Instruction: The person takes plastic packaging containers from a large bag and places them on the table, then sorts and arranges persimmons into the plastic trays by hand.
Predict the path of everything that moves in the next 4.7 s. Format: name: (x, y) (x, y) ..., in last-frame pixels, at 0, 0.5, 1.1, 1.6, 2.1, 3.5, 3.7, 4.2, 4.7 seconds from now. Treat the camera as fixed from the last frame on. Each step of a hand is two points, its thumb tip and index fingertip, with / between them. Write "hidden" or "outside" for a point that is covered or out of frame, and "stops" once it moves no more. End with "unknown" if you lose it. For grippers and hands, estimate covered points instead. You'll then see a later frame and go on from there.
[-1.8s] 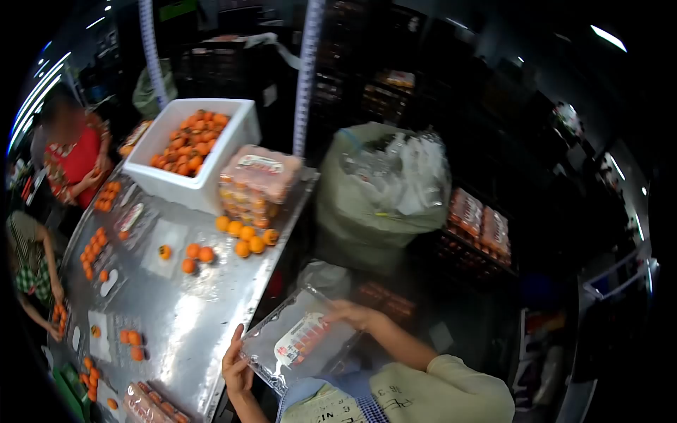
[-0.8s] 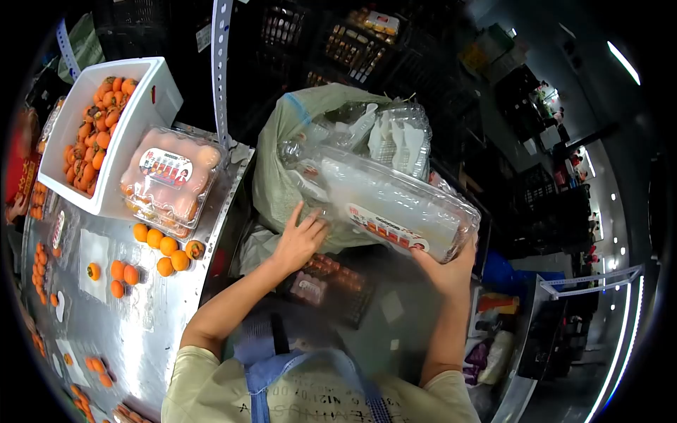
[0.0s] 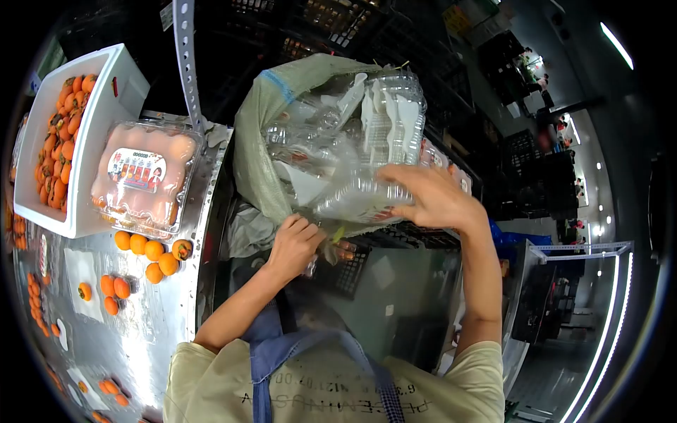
empty clear plastic clamshell with label: (360, 199) (345, 187) (462, 82) (443, 128) (397, 72) (312, 102) (311, 107) (327, 94) hidden
large green woven sack of plastic packaging: (328, 150) (331, 149) (335, 130) (335, 130) (332, 134) (311, 146) (313, 147) (336, 149) (328, 155)
left hand: (315, 247)/(323, 236) (314, 245)/(323, 232) (326, 146)/(329, 131) (326, 130)/(317, 103) (292, 76)/(291, 67) (282, 68)/(282, 70) (279, 70)/(279, 71) (290, 88)/(288, 71) (246, 244)/(245, 243)
right hand: (398, 210)/(387, 174) (373, 197)/(370, 167) (487, 130)/(518, 100) (464, 162)/(490, 141) (441, 116)/(449, 77) (326, 103)/(322, 87) (327, 103)/(323, 91) (342, 106)/(338, 83) (491, 224)/(498, 220)

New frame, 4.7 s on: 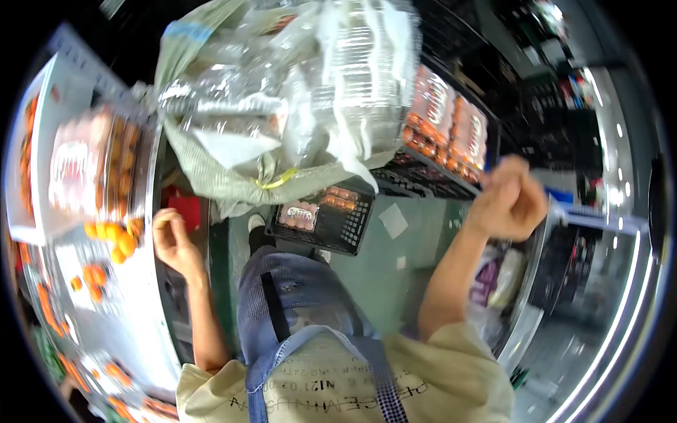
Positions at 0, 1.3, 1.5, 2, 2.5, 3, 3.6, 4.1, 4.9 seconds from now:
clear labeled clamshell of persimmons: (80, 167) (78, 166) (75, 164) (108, 261) (136, 379) (140, 372) (150, 375) stops
left hand: (177, 216)/(176, 215) (180, 393)/(178, 392) (164, 387)/(163, 387) (130, 367)/(127, 357) (153, 404)/(143, 394) (153, 399)/(153, 388) (148, 387)/(142, 382) (128, 377)/(123, 374) (145, 393)/(138, 393)
right hand: (512, 181)/(525, 175) (87, 177)/(96, 170) (90, 176)/(94, 167) (132, 274)/(127, 251) (144, 379)/(133, 361) (138, 364)/(141, 357) (141, 372)/(140, 365) (132, 350)/(119, 339) (158, 355)/(154, 338)

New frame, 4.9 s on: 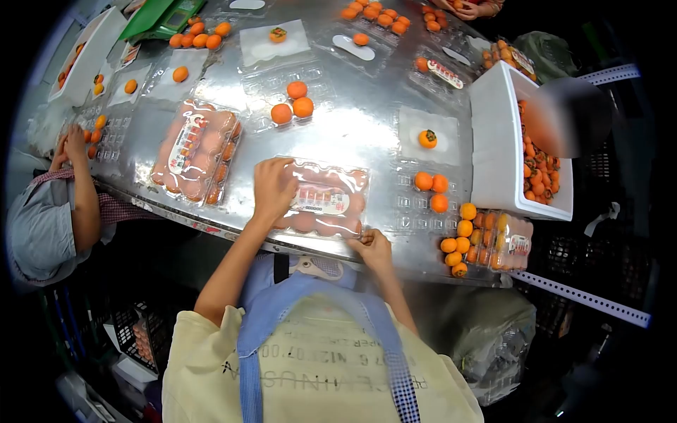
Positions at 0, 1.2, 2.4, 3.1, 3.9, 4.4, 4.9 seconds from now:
clear labeled clamshell of persimmons: (320, 199) (323, 192) (325, 193) (328, 195) (337, 191) (339, 185) (339, 186)
left hand: (292, 179)/(291, 161) (262, 208)/(265, 198) (324, 148)/(325, 139) (309, 213)/(309, 218) (287, 220)/(290, 220) (285, 211)/(286, 202) (286, 199)/(285, 197)
right hand: (349, 241)/(363, 238) (269, 212)/(267, 199) (308, 247)/(305, 242) (344, 195)/(365, 182) (289, 226)/(282, 208) (279, 211)/(277, 202) (278, 208)/(274, 198)

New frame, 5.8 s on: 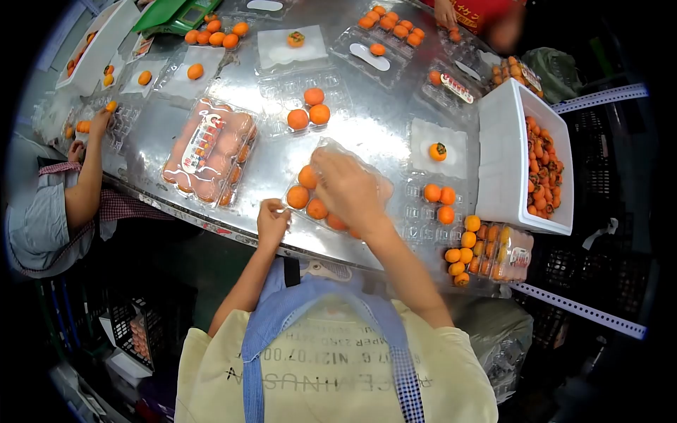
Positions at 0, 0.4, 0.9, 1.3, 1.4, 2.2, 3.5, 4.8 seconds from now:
clear labeled clamshell of persimmons: (336, 190) (342, 189) (341, 190) (344, 194) (343, 194) (344, 203) (345, 206) (346, 208)
left hand: (286, 209)/(279, 204) (359, 216)/(354, 198) (361, 218)/(359, 224) (366, 225)/(366, 230) (367, 224)/(367, 229) (404, 158)/(392, 173) (304, 185)/(304, 183) (299, 196)/(299, 195)
right hand: (324, 179)/(319, 159) (322, 195)/(327, 174) (362, 247)/(363, 247) (366, 244)/(365, 252) (367, 245)/(365, 251) (393, 188)/(408, 176) (400, 177)/(419, 175) (387, 173)/(388, 162)

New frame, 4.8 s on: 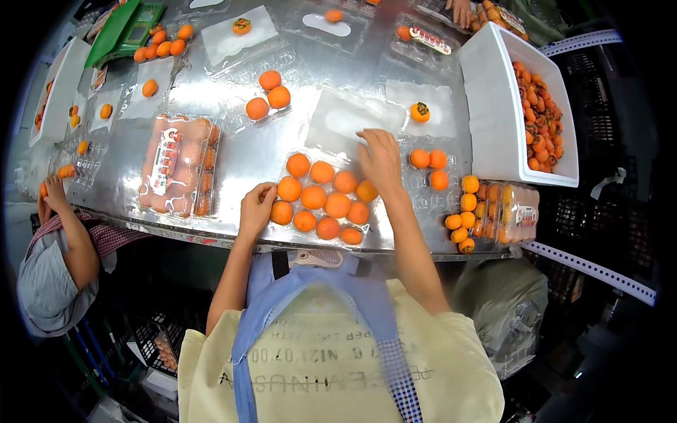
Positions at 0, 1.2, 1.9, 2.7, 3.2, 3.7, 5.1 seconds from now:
orange persimmon: (313, 198) (313, 198) (313, 198) (313, 198) (312, 198) (308, 200) (390, 170)
left hand: (274, 190)/(275, 187) (297, 204)/(295, 189) (324, 209)/(326, 195) (264, 196)/(265, 187) (264, 194)/(264, 187) (281, 202)/(282, 194) (313, 223)/(315, 201)
right hand: (362, 148)/(361, 135) (343, 222)/(348, 196) (334, 231)/(343, 190) (423, 167)/(429, 155) (318, 213)/(317, 190) (311, 212)/(311, 180) (382, 184)/(391, 158)

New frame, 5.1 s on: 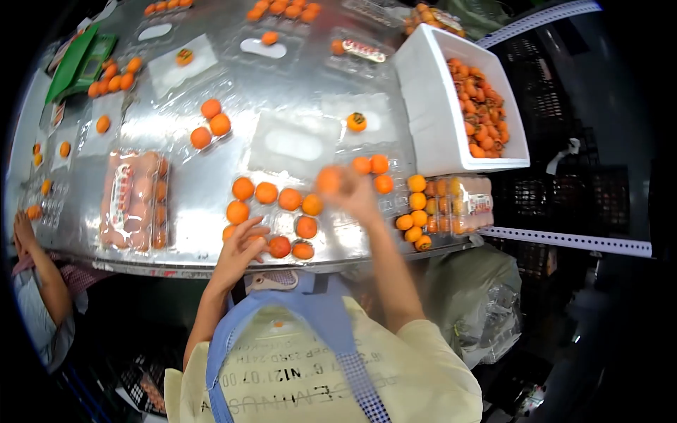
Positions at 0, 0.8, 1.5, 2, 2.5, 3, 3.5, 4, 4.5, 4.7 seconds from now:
orange persimmon: (238, 211) (235, 214) (242, 215) (473, 99) hidden hidden hidden hidden hidden hidden
orange persimmon: (243, 188) (243, 188) (243, 188) (243, 188) (243, 188) (250, 187) (507, 100) hidden hidden hidden
left hand: (261, 241)/(261, 221) (201, 227)/(200, 220) (214, 225)/(215, 219) (210, 227)/(209, 221) (216, 225)/(215, 219) (210, 224)/(209, 219) (213, 225)/(212, 219) (213, 226)/(212, 221) (210, 230)/(208, 226) (208, 236)/(206, 232)
right hand: (323, 195)/(329, 169) (243, 216)/(231, 205) (247, 215)/(235, 206) (469, 104)/(465, 96) (255, 189)/(259, 166) (247, 201)/(246, 176) (489, 110)/(481, 100) (309, 204)/(305, 187) (320, 215)/(314, 195) (323, 207)/(325, 187)

